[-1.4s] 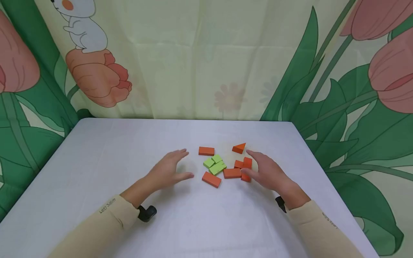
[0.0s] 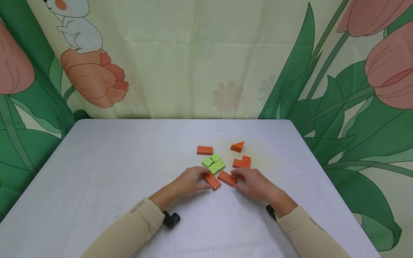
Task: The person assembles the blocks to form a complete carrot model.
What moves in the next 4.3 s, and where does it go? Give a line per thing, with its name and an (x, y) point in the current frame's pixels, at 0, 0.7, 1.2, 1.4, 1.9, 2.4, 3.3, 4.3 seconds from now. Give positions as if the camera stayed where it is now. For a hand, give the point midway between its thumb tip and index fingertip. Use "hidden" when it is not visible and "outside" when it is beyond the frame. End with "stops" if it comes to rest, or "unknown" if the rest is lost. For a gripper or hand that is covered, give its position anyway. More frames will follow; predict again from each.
orange rectangular block: (212, 181) (216, 185) (217, 187) (217, 190) (219, 197) (219, 198) hidden (219, 198)
orange rectangular block: (227, 178) (226, 183) (225, 186) (226, 189) (228, 197) stops
orange rectangular block: (246, 162) (246, 162) (246, 162) (246, 162) (246, 162) (246, 162) (246, 162) (259, 183)
left hand: (213, 181) (218, 186) (220, 189) (220, 192) (222, 199) (222, 199) unknown
right hand: (235, 180) (230, 183) (229, 186) (230, 190) (232, 198) (242, 179) (250, 162) (261, 184)

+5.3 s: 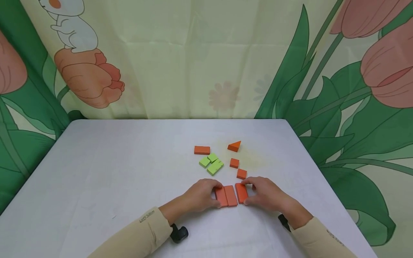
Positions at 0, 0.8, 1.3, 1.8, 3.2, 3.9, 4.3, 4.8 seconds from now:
green rectangular block: (215, 167) (215, 167) (215, 167) (215, 167) (215, 167) (222, 170) (229, 178) (232, 180)

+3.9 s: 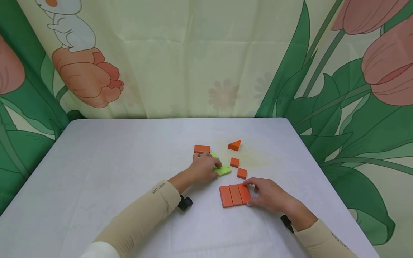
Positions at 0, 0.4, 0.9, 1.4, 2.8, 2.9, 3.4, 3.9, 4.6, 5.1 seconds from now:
green rectangular block: (223, 170) (229, 177) (232, 179) stops
left hand: (222, 173) (229, 179) (232, 181) (233, 188) (235, 192) (235, 192) (231, 186) (209, 166) stops

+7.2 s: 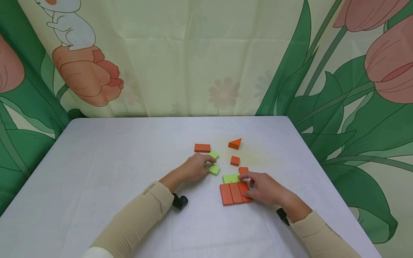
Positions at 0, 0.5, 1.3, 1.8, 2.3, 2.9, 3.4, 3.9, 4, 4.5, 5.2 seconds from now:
green square block: (214, 169) (215, 170) (219, 173) (220, 177) stops
green square block: (214, 154) (214, 154) (214, 154) (214, 154) (214, 154) (213, 156) (233, 159) (252, 179) (251, 178) (240, 166) (242, 169)
orange square block: (243, 170) (243, 170) (243, 170) (243, 170) (243, 170) (243, 170) (243, 170) (243, 170) (244, 170) (238, 158) (238, 157)
orange square block: (235, 161) (235, 161) (235, 161) (235, 161) (235, 161) (235, 161) (235, 161) (235, 161) (235, 161) (230, 153) (230, 152)
left hand: (214, 167) (218, 171) (222, 173) (228, 185) stops
right hand: (244, 189) (244, 189) (244, 190) (244, 189) (232, 158) (216, 155) (237, 159) (257, 180) (255, 179) (245, 167) (248, 170)

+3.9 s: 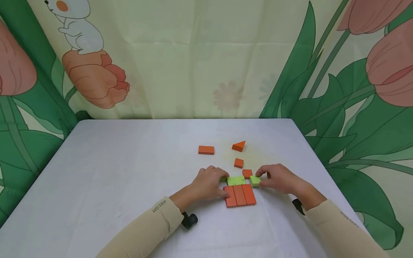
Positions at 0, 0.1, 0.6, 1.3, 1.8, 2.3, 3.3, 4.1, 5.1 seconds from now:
orange rectangular block: (230, 196) (230, 196) (230, 196) (230, 196) (230, 196) (230, 196) (230, 195) (228, 187) (227, 186)
orange rectangular block: (239, 196) (239, 196) (239, 196) (239, 196) (239, 196) (239, 196) (240, 195) (237, 186) (236, 185)
orange rectangular block: (249, 194) (249, 194) (249, 194) (249, 194) (249, 194) (249, 194) (249, 193) (246, 185) (246, 184)
green rectangular block: (236, 181) (236, 181) (236, 181) (236, 181) (236, 181) (236, 181) (236, 180) (234, 173) (233, 171)
green square block: (223, 179) (223, 179) (223, 179) (223, 179) (224, 179) (224, 180) (225, 179) (224, 170) (222, 167)
green square block: (255, 181) (253, 179) (243, 167) (245, 170) (245, 171) (245, 172) (244, 172) (242, 165) (242, 164)
orange square block: (247, 173) (247, 171) (241, 159) stops
orange square block: (239, 163) (239, 163) (233, 154) stops
left hand: (232, 187) (232, 187) (232, 187) (232, 187) (232, 187) (232, 188) (233, 191) (231, 182) (228, 179)
right hand: (260, 182) (258, 180) (248, 168) (251, 172) (250, 174) (249, 181) (250, 188) (247, 180) (249, 168)

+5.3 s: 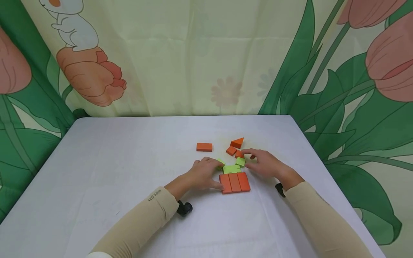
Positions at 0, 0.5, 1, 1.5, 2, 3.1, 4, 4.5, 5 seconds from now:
orange square block: (239, 154) (247, 156) (253, 164) (256, 176) (245, 194) stops
right hand: (246, 159) (253, 157) (255, 163) (261, 176) (250, 194) (246, 195) (245, 171) (243, 169) (242, 169)

